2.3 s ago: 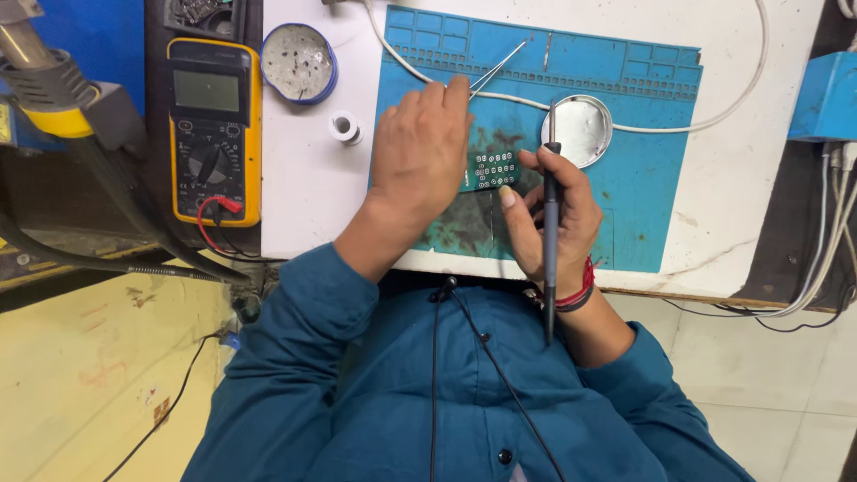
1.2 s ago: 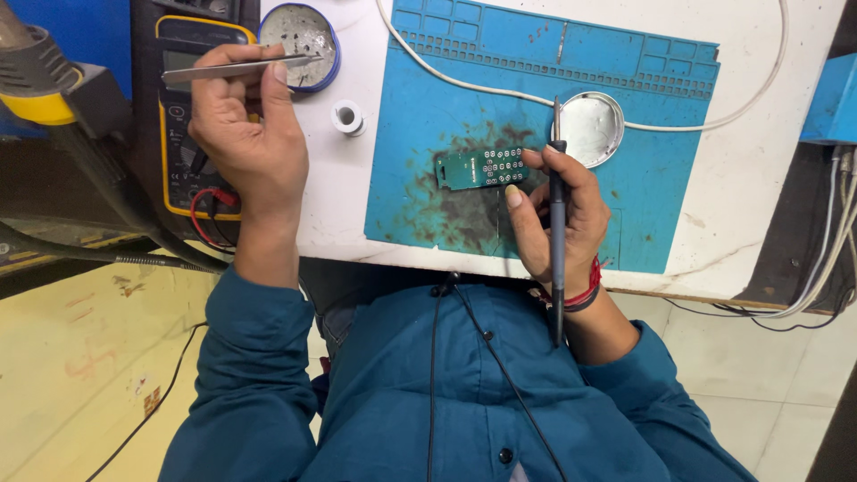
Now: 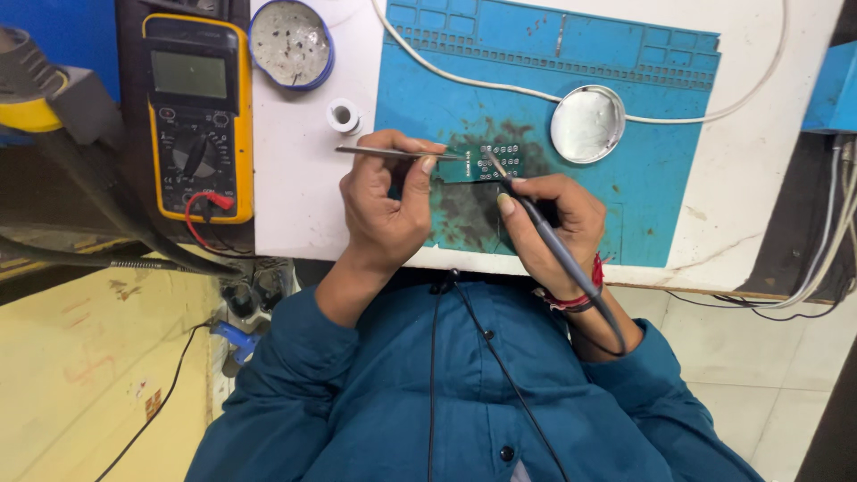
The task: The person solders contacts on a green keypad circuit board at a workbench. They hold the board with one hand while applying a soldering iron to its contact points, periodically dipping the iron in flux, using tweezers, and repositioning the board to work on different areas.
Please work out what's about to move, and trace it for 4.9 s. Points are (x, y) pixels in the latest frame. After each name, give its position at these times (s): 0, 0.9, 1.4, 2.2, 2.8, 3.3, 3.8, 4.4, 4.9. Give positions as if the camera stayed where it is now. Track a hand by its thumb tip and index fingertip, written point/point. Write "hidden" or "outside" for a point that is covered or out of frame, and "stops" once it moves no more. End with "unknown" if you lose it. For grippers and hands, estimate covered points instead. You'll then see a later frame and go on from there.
right hand: (507, 200)/(518, 187) (502, 202)/(508, 193) (503, 201)/(509, 192) (503, 201)/(509, 192) (503, 200)/(511, 191) (506, 204)/(513, 197) (508, 206)/(512, 201) stops

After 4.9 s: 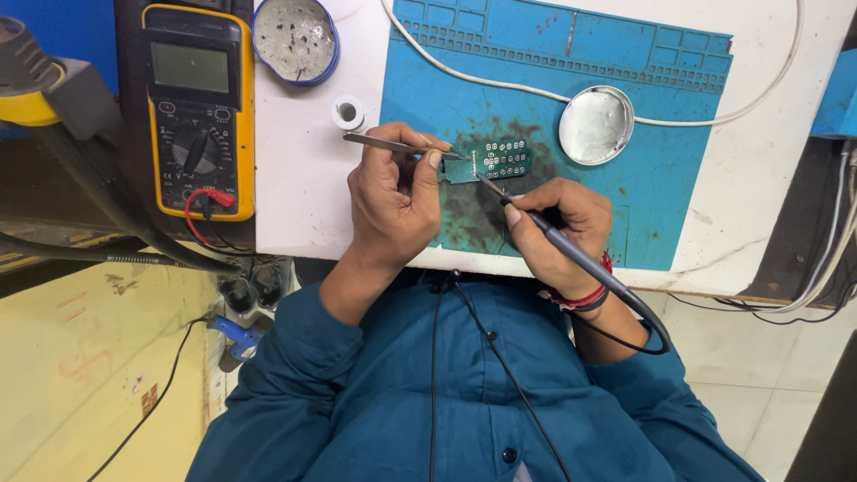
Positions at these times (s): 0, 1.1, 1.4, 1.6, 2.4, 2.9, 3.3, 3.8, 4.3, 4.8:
soldering iron: (561, 244) (559, 243) (556, 239) (555, 238) (550, 233) stops
right hand: (516, 209)/(521, 204) (514, 207)/(520, 205) (510, 202)/(516, 196) (510, 203)/(516, 195) (506, 201)/(512, 191) stops

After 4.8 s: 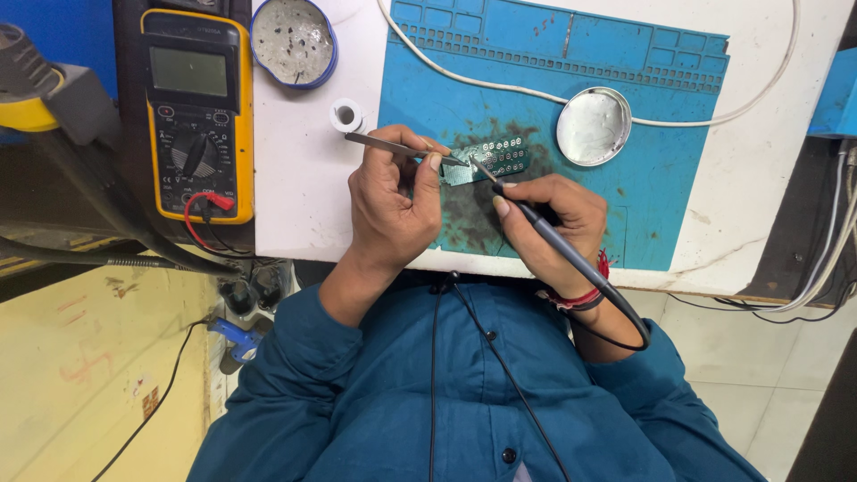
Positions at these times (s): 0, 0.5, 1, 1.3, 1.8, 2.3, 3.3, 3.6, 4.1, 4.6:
metal tweezers: (406, 150) (405, 150) (405, 151) (405, 151) (406, 151) (403, 150) (386, 81) stops
soldering iron: (548, 234) (552, 239) (555, 240) (554, 240) (559, 244) (564, 241) (579, 206) (588, 198) (580, 218) (561, 246)
left hand: (433, 155)/(418, 140) (434, 155)/(416, 140) (432, 157)/(417, 141) (433, 155)/(417, 140) (433, 155)/(415, 141) (430, 154)/(414, 139) (438, 180)/(437, 129) (456, 183)/(446, 129) (456, 184)/(444, 136) (467, 191)/(451, 146)
right hand: (503, 202)/(509, 191) (507, 204)/(513, 197) (510, 206)/(515, 201) (511, 206)/(516, 201) (513, 211)/(519, 206) (519, 205)/(526, 200) (539, 154)/(553, 141) (553, 146)/(564, 139) (541, 170)/(554, 161) (516, 206)/(525, 198)

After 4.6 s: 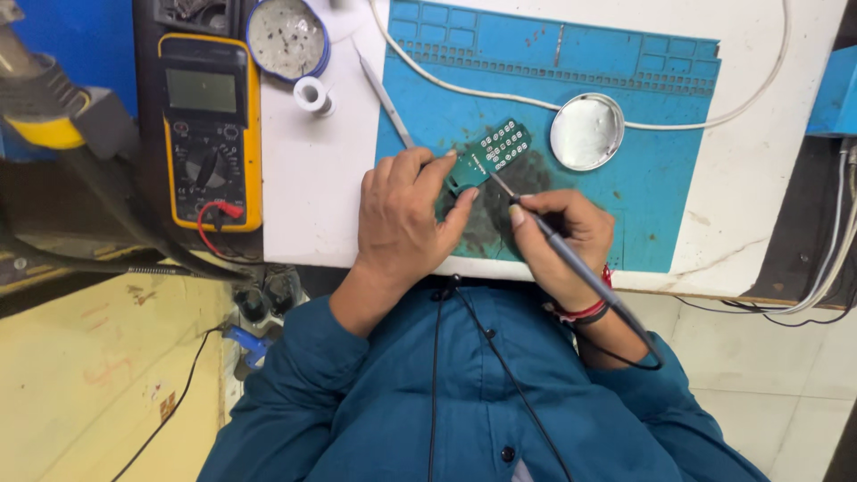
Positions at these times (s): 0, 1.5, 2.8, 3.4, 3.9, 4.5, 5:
soldering iron: (562, 250) (559, 254) (561, 251) (558, 240) (740, 197) (743, 207) (696, 234)
right hand: (518, 212)/(527, 203) (510, 218)/(523, 214) (513, 212)/(523, 208) (519, 211)/(533, 197) (693, 136)/(693, 143) (687, 169)/(682, 180) (638, 177)/(627, 192)

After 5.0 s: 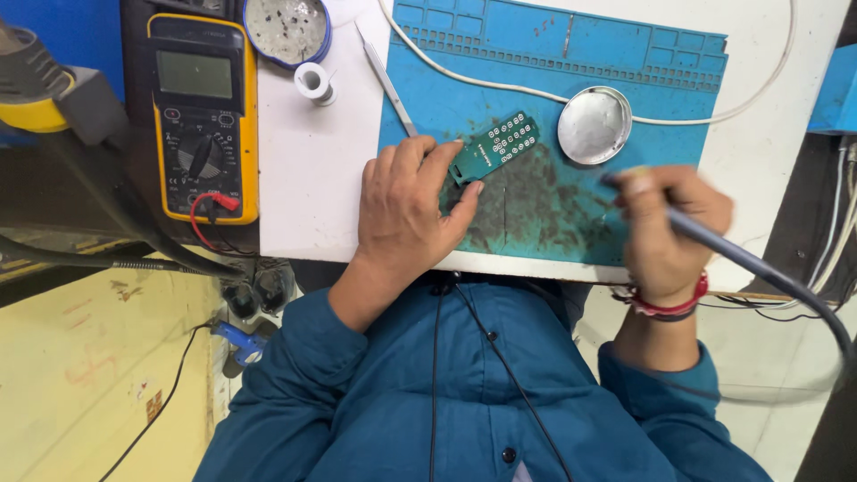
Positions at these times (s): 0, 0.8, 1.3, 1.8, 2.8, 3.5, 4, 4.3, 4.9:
soldering iron: (696, 230) (654, 224) (572, 236) (566, 242) stops
right hand: (639, 172)/(627, 187) (622, 179)/(612, 171) (530, 202)/(541, 191) (520, 203)/(535, 198) (515, 207)/(526, 202) stops

